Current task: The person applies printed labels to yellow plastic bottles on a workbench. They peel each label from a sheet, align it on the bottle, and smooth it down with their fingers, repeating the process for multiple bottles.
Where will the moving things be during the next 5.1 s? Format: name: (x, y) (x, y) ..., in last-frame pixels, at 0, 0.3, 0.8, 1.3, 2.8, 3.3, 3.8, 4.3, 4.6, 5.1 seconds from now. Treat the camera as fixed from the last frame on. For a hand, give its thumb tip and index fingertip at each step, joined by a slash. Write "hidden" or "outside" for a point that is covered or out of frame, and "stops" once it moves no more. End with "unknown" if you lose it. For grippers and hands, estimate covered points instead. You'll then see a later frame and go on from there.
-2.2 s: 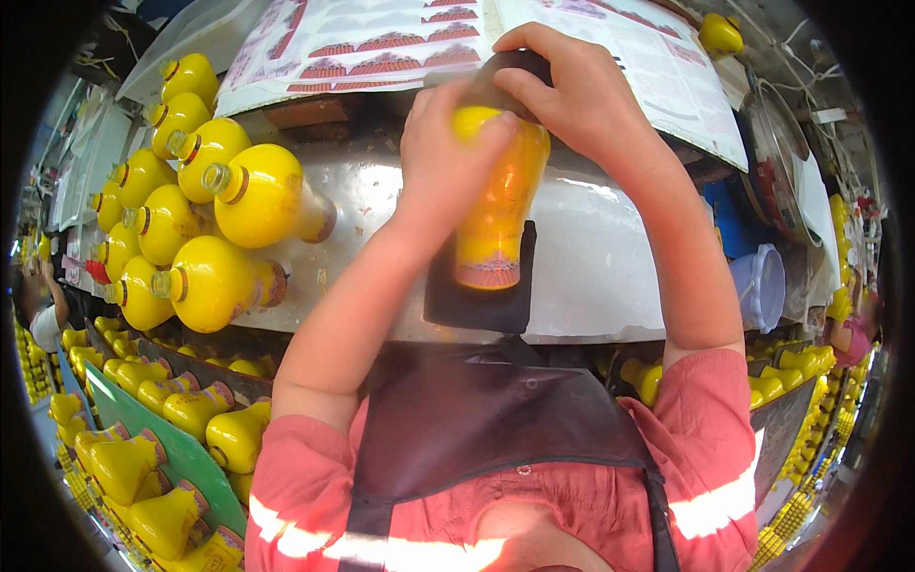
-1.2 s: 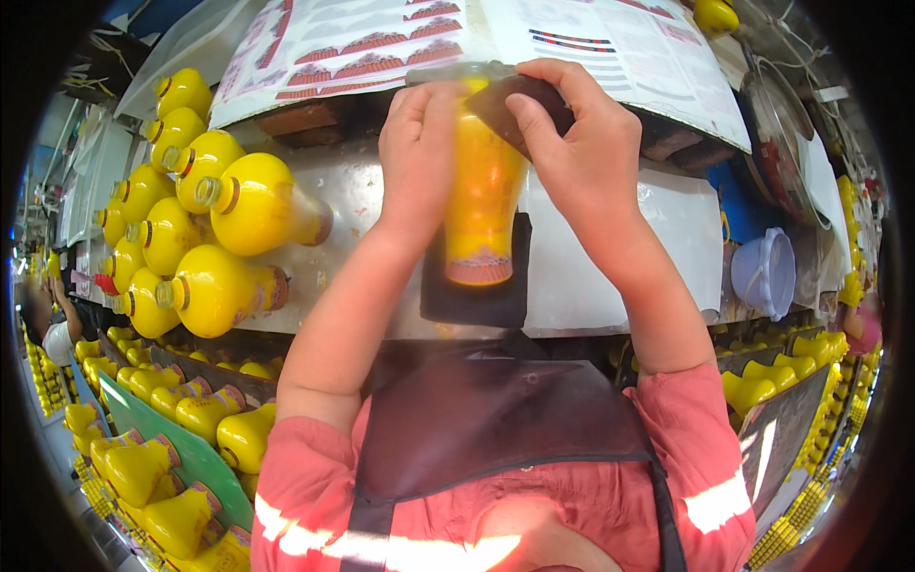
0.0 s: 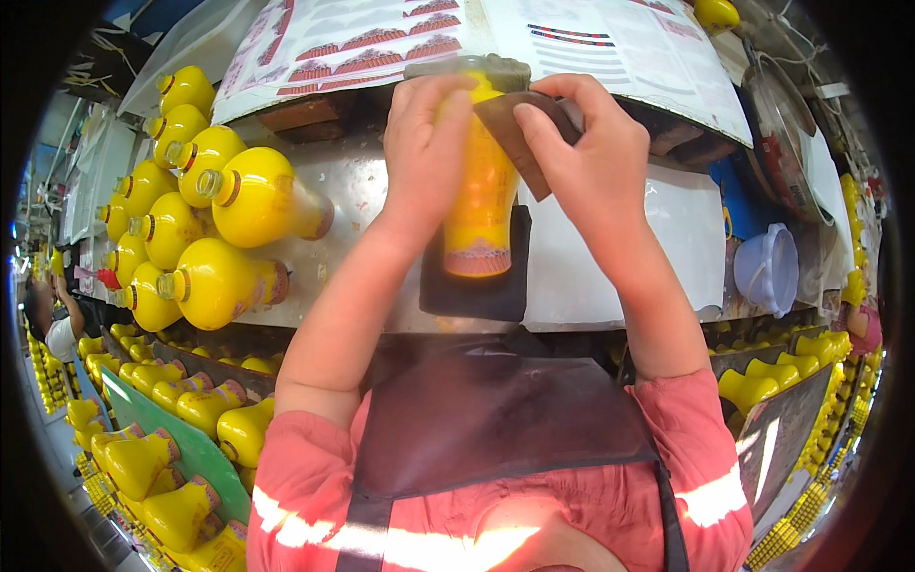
flat brown scraper: (520, 134) (559, 98) (527, 182) (483, 204) hidden (523, 219) (519, 109) (503, 78) (541, 142) (498, 237)
left hand: (462, 97)/(466, 85) (497, 117)/(474, 88) (451, 90)/(461, 86) (401, 91)/(455, 86) (466, 131)/(457, 84) (485, 149)/(434, 85) (504, 194)/(420, 105) (504, 199)/(418, 110) (492, 230)/(435, 143) (502, 265)/(471, 169)
right hand: (530, 108)/(544, 90) (557, 102)/(564, 85) (529, 194)/(534, 176) (487, 241)/(468, 226) (481, 278)/(447, 268) (530, 227)/(532, 210) (524, 105)/(528, 74) (504, 65)/(507, 49) (543, 127)/(553, 104) (514, 238)/(525, 237)

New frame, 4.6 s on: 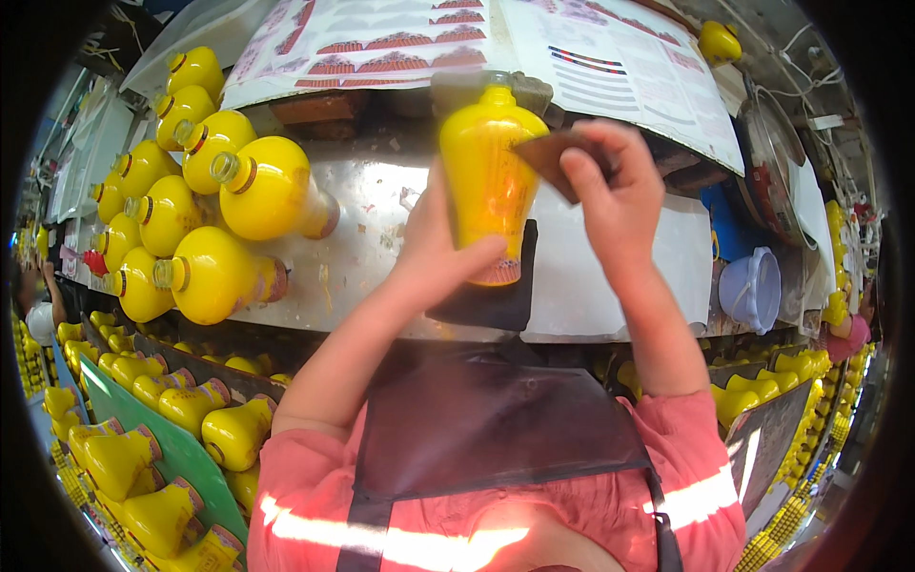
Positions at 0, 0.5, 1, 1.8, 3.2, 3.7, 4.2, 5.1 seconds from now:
yellow bottle with patterned base: (493, 174) (490, 175) (487, 170) (490, 175) (478, 180) (472, 180) (519, 178) (502, 167)
flat brown scraper: (558, 160) (509, 247) (520, 216) (656, 181) (664, 122) (683, 161) (697, 171) (672, 319)
purple flower decal: hidden hidden (579, 4) (579, 4) (648, 55) (671, 89) (677, 135) (592, 288)
left hand: (501, 241)/(450, 152) (508, 275)/(483, 180) (502, 262)/(480, 189) (490, 213)/(427, 131) (479, 227)/(424, 146) (474, 223)/(420, 146) (524, 192)/(529, 118) (543, 195)/(542, 192)
right hand: (561, 147)/(571, 126) (523, 250)/(536, 249) (509, 243)/(517, 240) (644, 105)/(631, 135) (660, 81)/(651, 77) (676, 119)/(673, 99) (663, 117)/(665, 130) (613, 253)/(610, 264)

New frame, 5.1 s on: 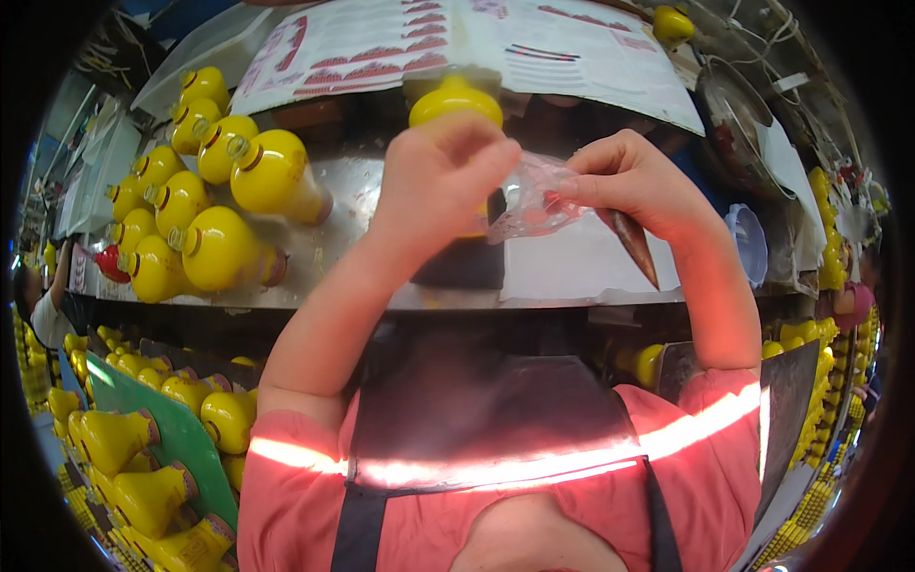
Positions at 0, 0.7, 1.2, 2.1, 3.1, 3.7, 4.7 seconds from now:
yellow bottle with patterned base: (457, 132) (462, 153) stops
flat brown scraper: (632, 243) (543, 151) (532, 166) (517, 186) (512, 236) stops
purple flower decal: (532, 197) (475, 44) (474, 133) (467, 163) stops
left hand: (494, 149)/(495, 150) (447, 145)/(423, 112) (467, 138)/(428, 96) (468, 184)/(417, 128) (455, 177)/(411, 126) (455, 183)/(416, 126) (467, 171)/(436, 105)
right hand: (561, 186)/(564, 204) (506, 77)/(494, 79) (510, 198)/(474, 172) (471, 118)/(485, 91) (479, 174)/(496, 125) (476, 181)/(496, 127) (482, 170)/(515, 118)

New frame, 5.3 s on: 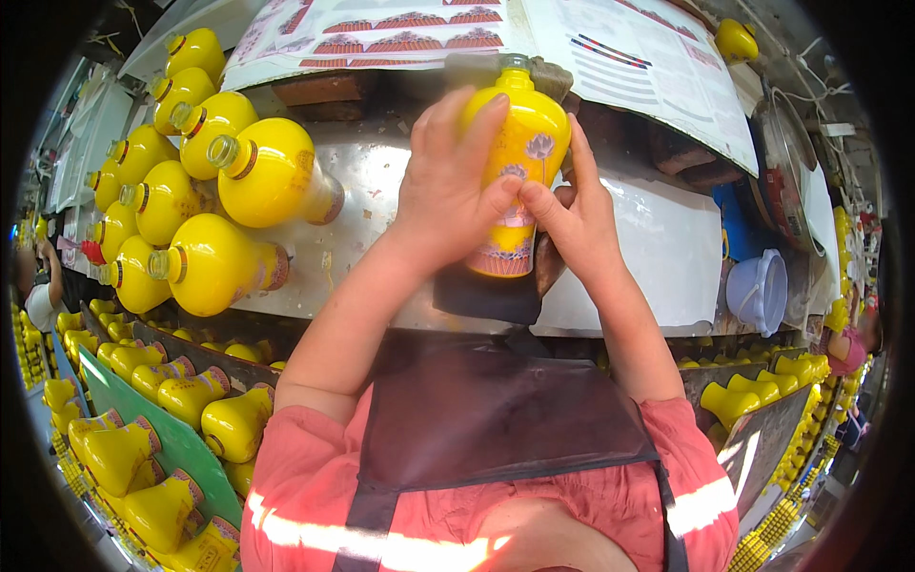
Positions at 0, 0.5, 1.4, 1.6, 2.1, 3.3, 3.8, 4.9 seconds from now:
flat brown scraper: (549, 260) (564, 272) (565, 274) (563, 270) (561, 242) (560, 264) (558, 263) (573, 215)
left hand: (518, 183)/(502, 102) (492, 199)/(458, 103) (470, 179)/(442, 102) (472, 179)/(447, 108) (518, 179)/(509, 100) (502, 199)/(441, 108) (505, 199)/(448, 113) (530, 200)/(469, 104)
right hand: (518, 186)/(568, 124) (532, 202)/(561, 130) (535, 199)/(561, 134) (546, 191)/(565, 135) (534, 156)/(556, 103) (531, 203)/(561, 127) (525, 201)/(572, 129) (530, 141)/(564, 96)

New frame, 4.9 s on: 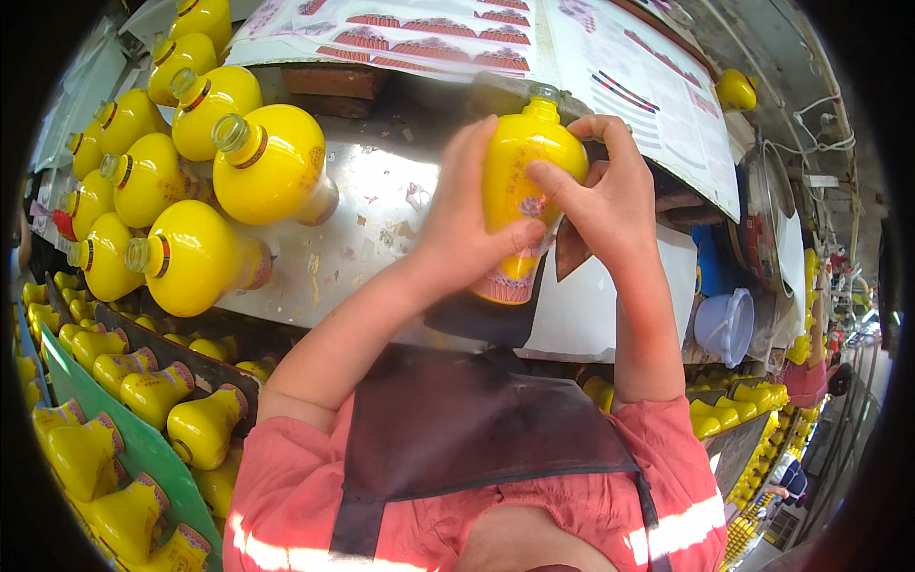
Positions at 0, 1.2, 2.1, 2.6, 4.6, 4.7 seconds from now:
flat brown scraper: (572, 246) (604, 154) (581, 236) (544, 295) (552, 220) (573, 208)
purple flower decal: (535, 207) (554, 208) (517, 203) (512, 198) stops
left hand: (533, 227)/(486, 123) (540, 208)/(491, 117) (498, 138)/(495, 108) (512, 214)/(497, 124) (493, 160)/(469, 121) (492, 160)/(470, 122)
right hand: (543, 170)/(580, 131) (604, 131)/(594, 110) (589, 224)/(578, 214) (522, 228)/(562, 161) (567, 237)/(570, 222) (581, 223)/(590, 204)

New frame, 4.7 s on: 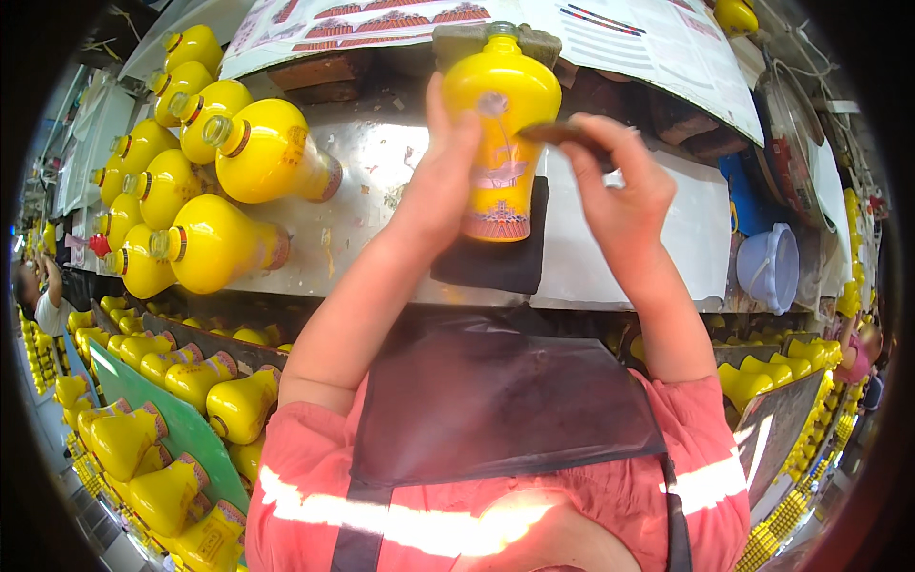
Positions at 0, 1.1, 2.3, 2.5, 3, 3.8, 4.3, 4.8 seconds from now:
flat brown scraper: (558, 137) (531, 91) (577, 129) (535, 172) (552, 177) (541, 237) (610, 130) (492, 223)
purple flower decal: (495, 140) (502, 143) (497, 139) (499, 139) (527, 143) (532, 145) (539, 146) (545, 149)
left hand: (464, 106)/(448, 79) (526, 170)/(436, 82) (431, 87)/(484, 77) (425, 83)/(489, 70) (472, 129)/(437, 82) (482, 167)/(447, 105) (474, 164)/(452, 104) (448, 150)/(456, 105)
right hand: (572, 153)/(571, 129) (537, 91)/(552, 59) (570, 131)/(587, 118) (533, 186)/(550, 183) (568, 177)/(565, 156) (496, 178)/(552, 116) (611, 144)/(628, 131) (541, 218)/(522, 208)

